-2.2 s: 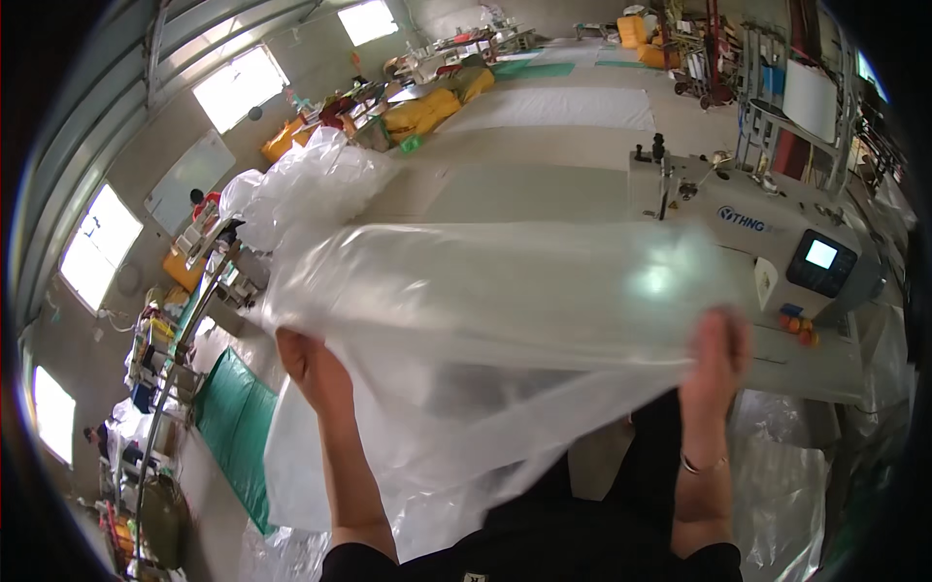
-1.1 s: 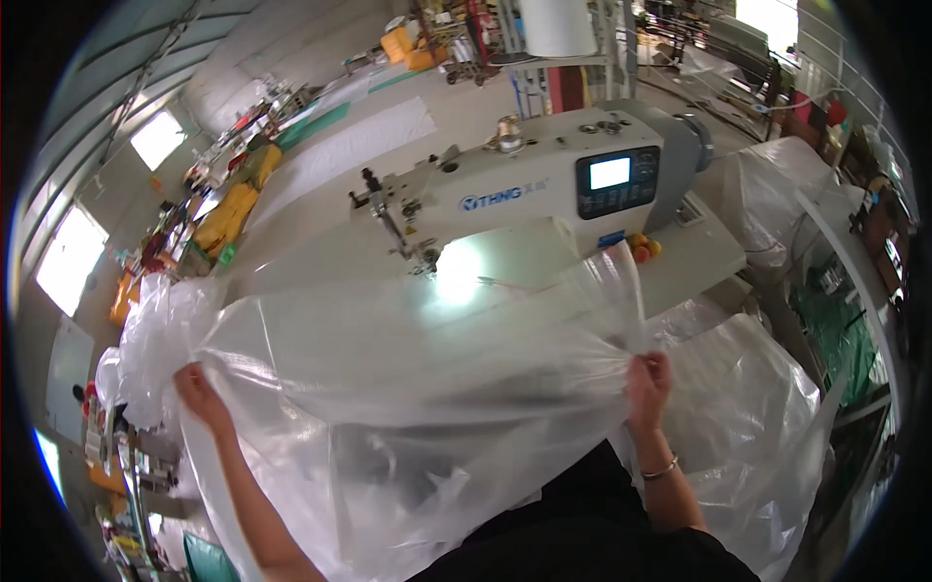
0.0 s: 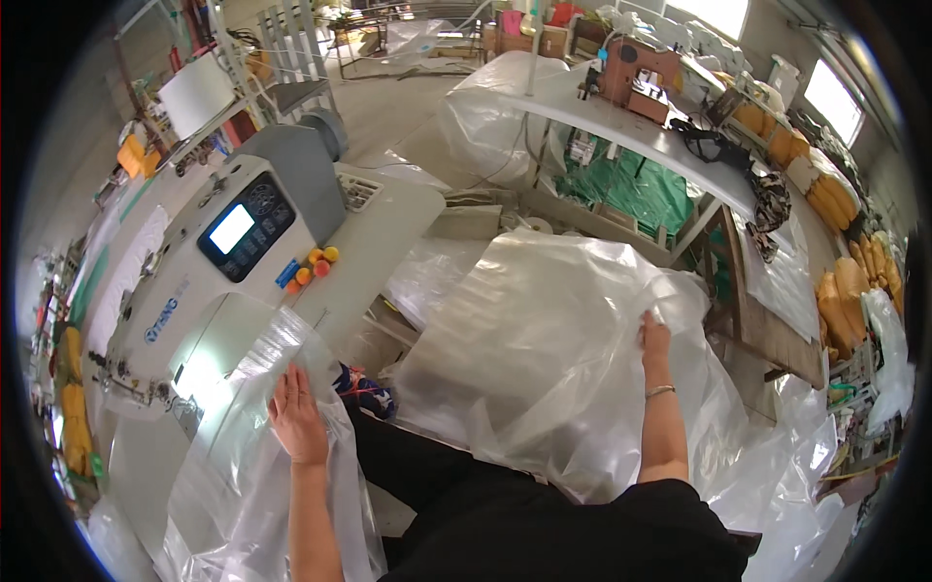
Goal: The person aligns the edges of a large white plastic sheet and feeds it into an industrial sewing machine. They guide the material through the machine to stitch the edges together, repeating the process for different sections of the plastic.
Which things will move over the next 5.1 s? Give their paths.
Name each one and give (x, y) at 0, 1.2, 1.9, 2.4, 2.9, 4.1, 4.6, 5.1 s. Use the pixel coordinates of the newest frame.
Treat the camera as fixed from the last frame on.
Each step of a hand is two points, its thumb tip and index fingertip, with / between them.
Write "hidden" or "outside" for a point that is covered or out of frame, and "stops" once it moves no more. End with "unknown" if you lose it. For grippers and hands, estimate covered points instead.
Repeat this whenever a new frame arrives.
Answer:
large translucent white plastic sheet: (262, 466) (227, 560) outside outside outside outside outside outside
right hand: (645, 310)/(639, 324) (251, 536)/(214, 514) outside (306, 497)/(311, 489) (410, 544)/(414, 535) (312, 490)/(304, 485) (261, 433)/(260, 424) (230, 446)/(227, 437)

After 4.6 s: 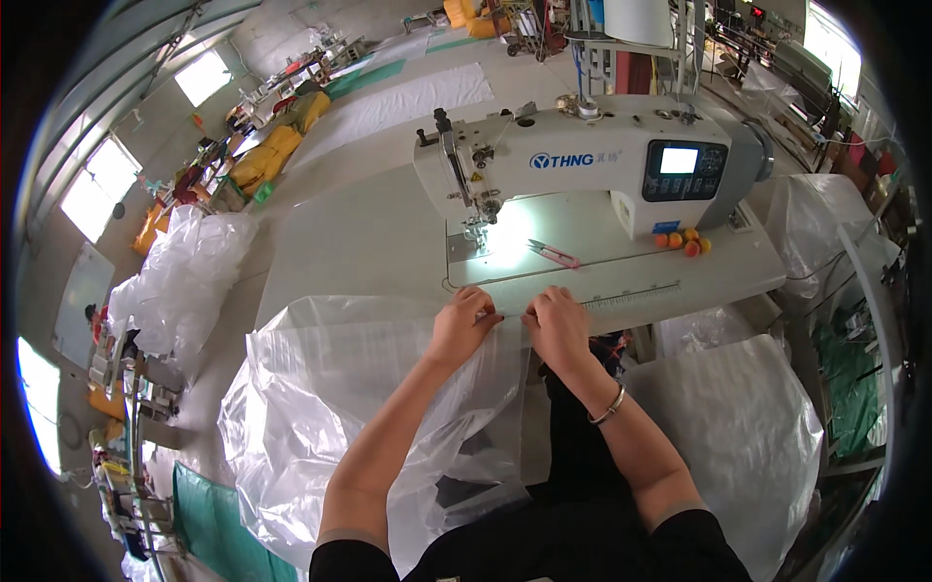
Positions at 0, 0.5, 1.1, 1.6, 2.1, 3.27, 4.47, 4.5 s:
large translucent white plastic sheet: (371, 422) (367, 411) (365, 411) (372, 409) (377, 391) (366, 395) (360, 373) (360, 374)
left hand: (497, 318)/(487, 313) (480, 298)/(469, 296) (472, 279)/(462, 290) (461, 258)/(451, 268) (487, 269)/(483, 280) (490, 300)/(485, 288) (484, 283)/(481, 258) (483, 282)/(481, 259)
right hand: (527, 316)/(534, 309) (503, 304)/(502, 294) (475, 320)/(483, 281) (472, 351)/(482, 311) (511, 296)/(516, 292) (500, 310)/(499, 306) (503, 215)/(506, 220) (503, 215)/(506, 219)

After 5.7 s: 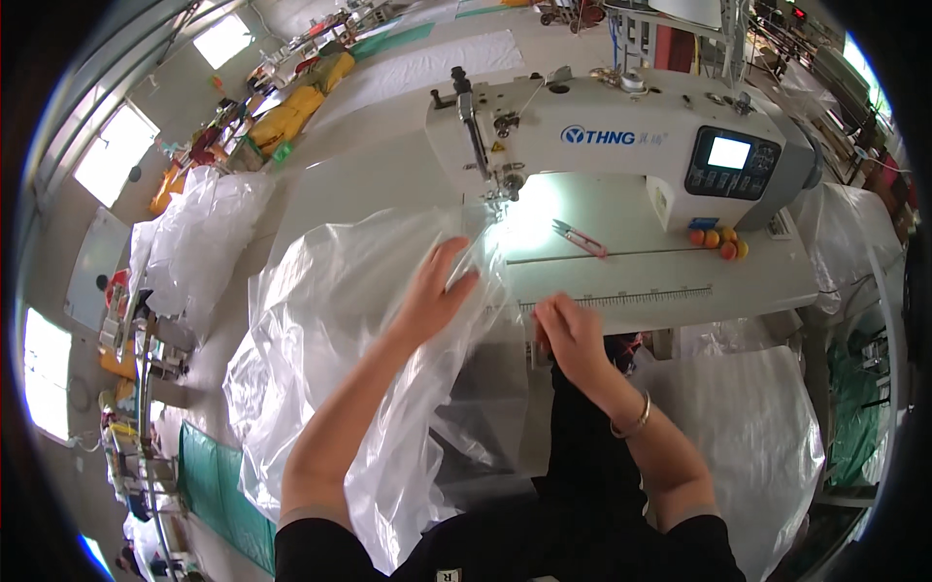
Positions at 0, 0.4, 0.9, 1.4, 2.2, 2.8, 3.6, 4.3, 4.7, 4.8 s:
large translucent white plastic sheet: (371, 371) (360, 397) (349, 415) (361, 428) (364, 457) (356, 416) (353, 383) (375, 345) (376, 331) (369, 342)
left hand: (477, 281)/(466, 242) (379, 491)/(360, 470) (367, 561)/(368, 559) (451, 477)/(421, 434) (491, 497)/(498, 492) (500, 511)/(496, 509) (498, 486)/(494, 482) (290, 378)/(295, 381) (278, 299)/(276, 297) (284, 299)/(274, 286)
right hand: (538, 308)/(537, 321) (474, 402)/(473, 398) (405, 509)/(392, 496) (473, 522)/(466, 506) (509, 539)/(523, 531) (461, 360)/(449, 367) (510, 358)/(514, 329) (508, 284)/(510, 279) (502, 243)/(508, 239) (492, 242)/(502, 228)

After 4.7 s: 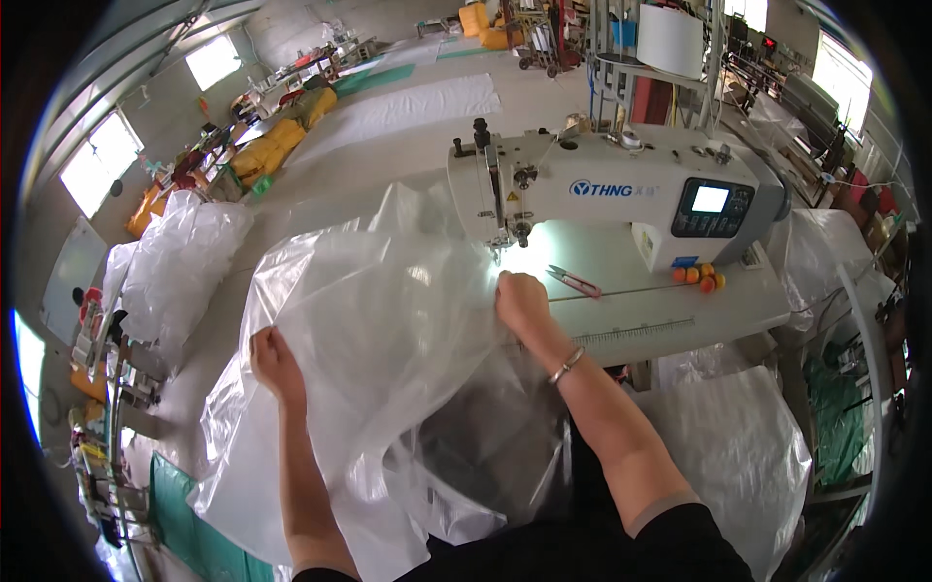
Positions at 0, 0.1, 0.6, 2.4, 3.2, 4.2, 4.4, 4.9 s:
large translucent white plastic sheet: (379, 371) (372, 381) (376, 413) (358, 418) (352, 378) (360, 361) (361, 367) (355, 354)
left hand: (276, 335)/(274, 332) (284, 335)/(274, 321) (448, 522)/(445, 503) (520, 543)/(528, 533) (487, 469)/(488, 465) (544, 360)/(542, 361) (519, 342)/(520, 337) (499, 338)/(506, 320)
right hand: (499, 287)/(504, 283) (490, 286)/(498, 272) (578, 459)/(586, 443) (521, 355)/(525, 354) (506, 323)/(512, 322) (522, 301)/(524, 300) (532, 333)/(536, 331) (509, 366)/(513, 365)

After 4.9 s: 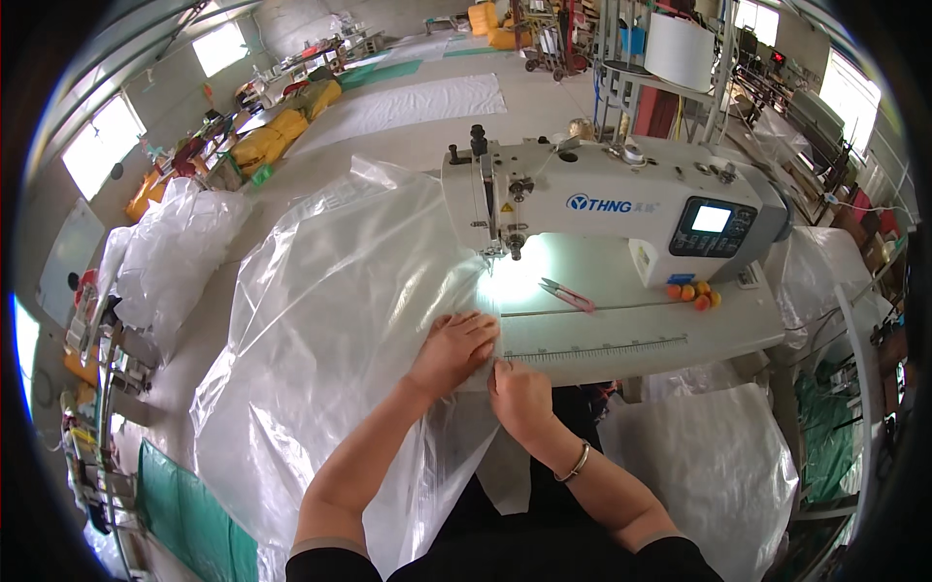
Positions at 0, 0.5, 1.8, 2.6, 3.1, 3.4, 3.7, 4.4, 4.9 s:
large translucent white plastic sheet: (342, 356) (339, 347) (349, 340) (355, 405) (313, 409) (294, 404) (309, 379) (243, 355) (219, 357)
left hand: (488, 346)/(496, 329) (480, 282)/(481, 265) (381, 245)/(381, 215) (431, 516)/(436, 489) (261, 460)/(254, 448) (405, 477)/(400, 465) (221, 421)/(222, 408) unknown
right hand: (496, 375)/(501, 375) (499, 330)/(499, 313) (502, 295)/(509, 293) (515, 406)/(520, 393) (397, 469)/(388, 448) (312, 476)/(293, 413) (369, 417)/(373, 394) (323, 320)/(337, 316) (322, 372)/(323, 369)

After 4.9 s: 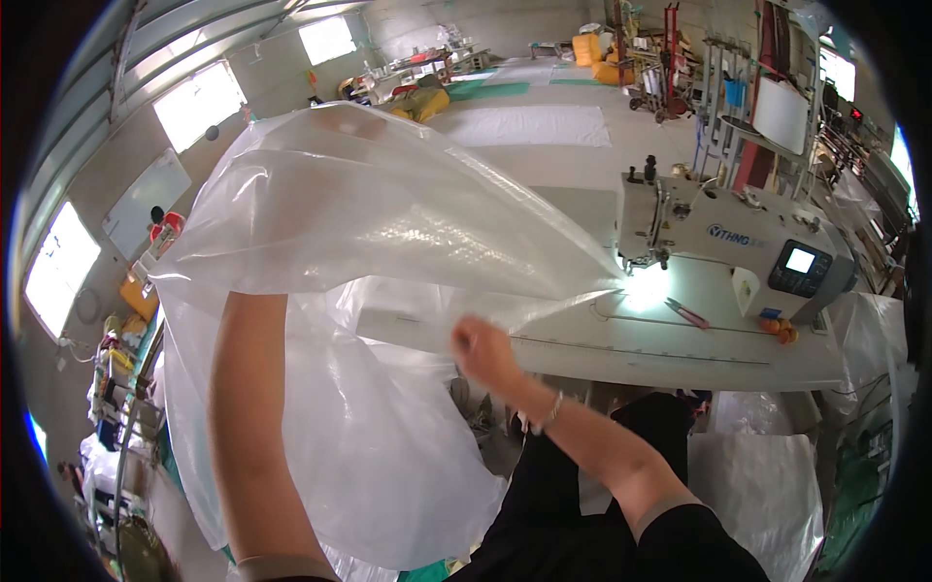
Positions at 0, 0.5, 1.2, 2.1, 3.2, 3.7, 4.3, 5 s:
large translucent white plastic sheet: (357, 306) (427, 364) (472, 376) (514, 370) (485, 369) (490, 374) (485, 365) (481, 370)
right hand: (464, 342)/(465, 340) (596, 396)/(581, 396) (630, 420)/(640, 425) (655, 296)/(659, 301) (610, 439)/(613, 440) (651, 341)/(652, 341) (645, 296)/(643, 293) (640, 292)/(640, 293)

